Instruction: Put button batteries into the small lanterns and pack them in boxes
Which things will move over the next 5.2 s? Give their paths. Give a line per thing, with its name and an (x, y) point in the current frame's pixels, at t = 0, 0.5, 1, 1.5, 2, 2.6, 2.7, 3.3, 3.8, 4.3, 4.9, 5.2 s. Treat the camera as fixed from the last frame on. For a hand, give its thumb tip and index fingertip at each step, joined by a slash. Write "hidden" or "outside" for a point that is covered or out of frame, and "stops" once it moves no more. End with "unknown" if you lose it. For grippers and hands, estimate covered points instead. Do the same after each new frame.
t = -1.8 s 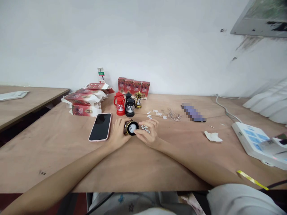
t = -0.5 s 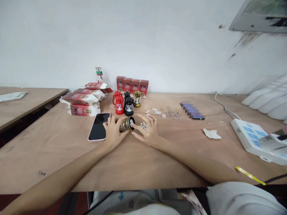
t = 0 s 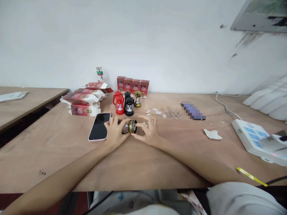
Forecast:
small white plastic tab: hidden hidden hidden hidden (148, 112) (147, 114) (145, 114) (136, 128) stops
left hand: (130, 130)/(129, 120) (129, 131)/(129, 121) (129, 128)/(128, 118) (129, 129)/(129, 119) (129, 129)/(129, 119) (132, 132)/(132, 121) stops
right hand: (132, 132)/(135, 126) (132, 132)/(134, 126) (153, 113)/(152, 110) (151, 115)/(148, 114) (151, 117)/(147, 116) (148, 115)/(150, 116) (147, 116)/(151, 117) (138, 128)/(140, 133) (137, 131)/(137, 135) (137, 130)/(137, 134) (134, 130)/(138, 124) (135, 128)/(135, 129)

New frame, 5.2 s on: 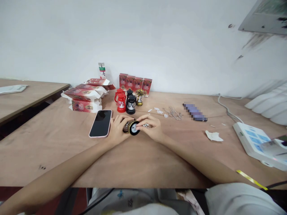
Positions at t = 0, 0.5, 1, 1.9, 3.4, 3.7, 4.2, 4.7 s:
thin metal wire handle: hidden hidden hidden hidden (174, 104) (169, 106) (164, 110) (163, 108)
right hand: (136, 126)/(136, 127) (136, 126)/(140, 127) (167, 105)/(169, 104) (167, 109)/(166, 106) (176, 103)/(173, 101) (168, 106)/(166, 104) (165, 113)/(161, 111) (165, 110)/(163, 108)

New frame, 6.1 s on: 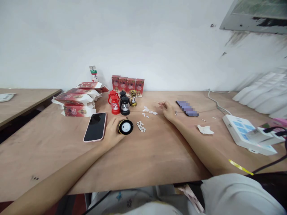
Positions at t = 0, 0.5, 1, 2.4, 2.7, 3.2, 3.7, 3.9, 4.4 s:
gold mini lantern: (125, 127) (119, 120) (121, 121) (120, 120) (120, 120) (121, 118) (120, 118) (120, 117) (125, 118)
thin metal wire handle: (159, 105) (133, 122) (133, 125) (133, 123) (133, 124) (133, 122) (133, 122) (132, 121) hidden
left hand: (127, 130)/(127, 120) (120, 117)/(115, 113) (119, 116)/(116, 112) (117, 115)/(115, 113) (117, 115)/(115, 113) (117, 115)/(118, 113) (114, 117)/(117, 113) (114, 117)/(116, 112) (126, 125)/(118, 113)
right hand: (161, 105)/(160, 106) (133, 122)/(133, 120) (129, 130)/(132, 114) (128, 131)/(131, 118) (128, 132)/(131, 119) (128, 130)/(133, 123) (127, 130)/(133, 123) (127, 130)/(132, 122) (136, 120)/(136, 111)

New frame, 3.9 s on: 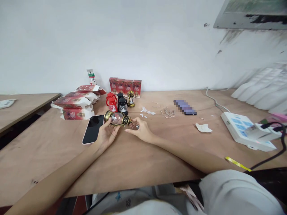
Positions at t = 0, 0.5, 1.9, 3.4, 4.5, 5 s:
gold mini lantern: (117, 119) (122, 119) (124, 121) (120, 120) stops
red cardboard lantern box: (72, 103) (72, 103) (72, 103) (109, 91) (116, 87) (120, 88)
left hand: (112, 119)/(114, 114) (124, 126)/(116, 115) (118, 127)/(113, 108) (102, 84)/(110, 86) (114, 87)/(112, 72) (121, 92)/(119, 80)
right hand: (125, 131)/(131, 123) (134, 121)/(134, 112) (130, 135)/(125, 136) (118, 88)/(116, 89) (127, 88)/(124, 82) (125, 79)/(125, 85)

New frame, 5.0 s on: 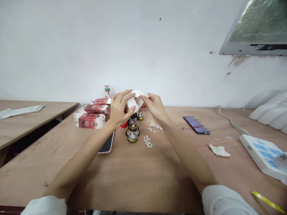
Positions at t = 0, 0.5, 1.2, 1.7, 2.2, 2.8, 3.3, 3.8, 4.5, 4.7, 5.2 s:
gold mini lantern: (133, 131) (133, 131) (133, 131) (133, 131) (133, 131) (133, 141) (151, 94) (141, 104) hidden hidden hidden
red cardboard lantern box: (134, 102) (129, 104) (130, 109) (132, 111) (120, 100) (123, 103) (134, 118) (137, 123) (137, 116) stops
left hand: (135, 106)/(135, 96) (133, 106)/(130, 98) (135, 115)/(133, 105) (138, 124)/(133, 107) (123, 96)/(116, 82) (129, 107)/(118, 90) (141, 123)/(134, 101) (142, 121)/(135, 102) (138, 114)/(142, 99) (138, 112)/(141, 96) (138, 115)/(141, 94)
right hand: (139, 96)/(139, 100) (137, 99)/(131, 94) (136, 108)/(139, 102) (134, 113)/(131, 101) (125, 122)/(117, 115) (135, 142)/(130, 134) (152, 87)/(154, 73) (137, 107)/(138, 95) (148, 98)/(146, 93) (144, 98)/(146, 85) (143, 95)/(134, 94)

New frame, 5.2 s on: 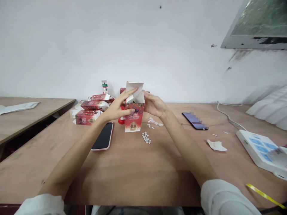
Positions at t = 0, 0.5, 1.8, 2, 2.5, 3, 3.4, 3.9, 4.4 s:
red cardboard lantern box: (134, 114) (135, 114) (140, 107) (151, 102) (156, 99) (154, 100) stops
black mini lantern: (131, 112) (131, 112) (131, 112) (131, 112) (131, 116) (131, 116) (133, 117) (124, 125) (123, 126)
left hand: (136, 111)/(139, 89) (137, 112)/(141, 101) (136, 103)/(134, 93) (137, 104)/(137, 95) (133, 116)/(135, 111) (130, 120)/(135, 114) (130, 119)/(130, 117) (135, 134)/(130, 127) (133, 130)/(127, 125)
right hand: (141, 90)/(132, 90) (139, 100)/(131, 90) (137, 105)/(136, 90) (148, 103)/(147, 84) (155, 99)/(157, 93) (158, 99)/(163, 90) (149, 122)/(149, 116) (138, 144)/(137, 133) (137, 135)/(135, 133)

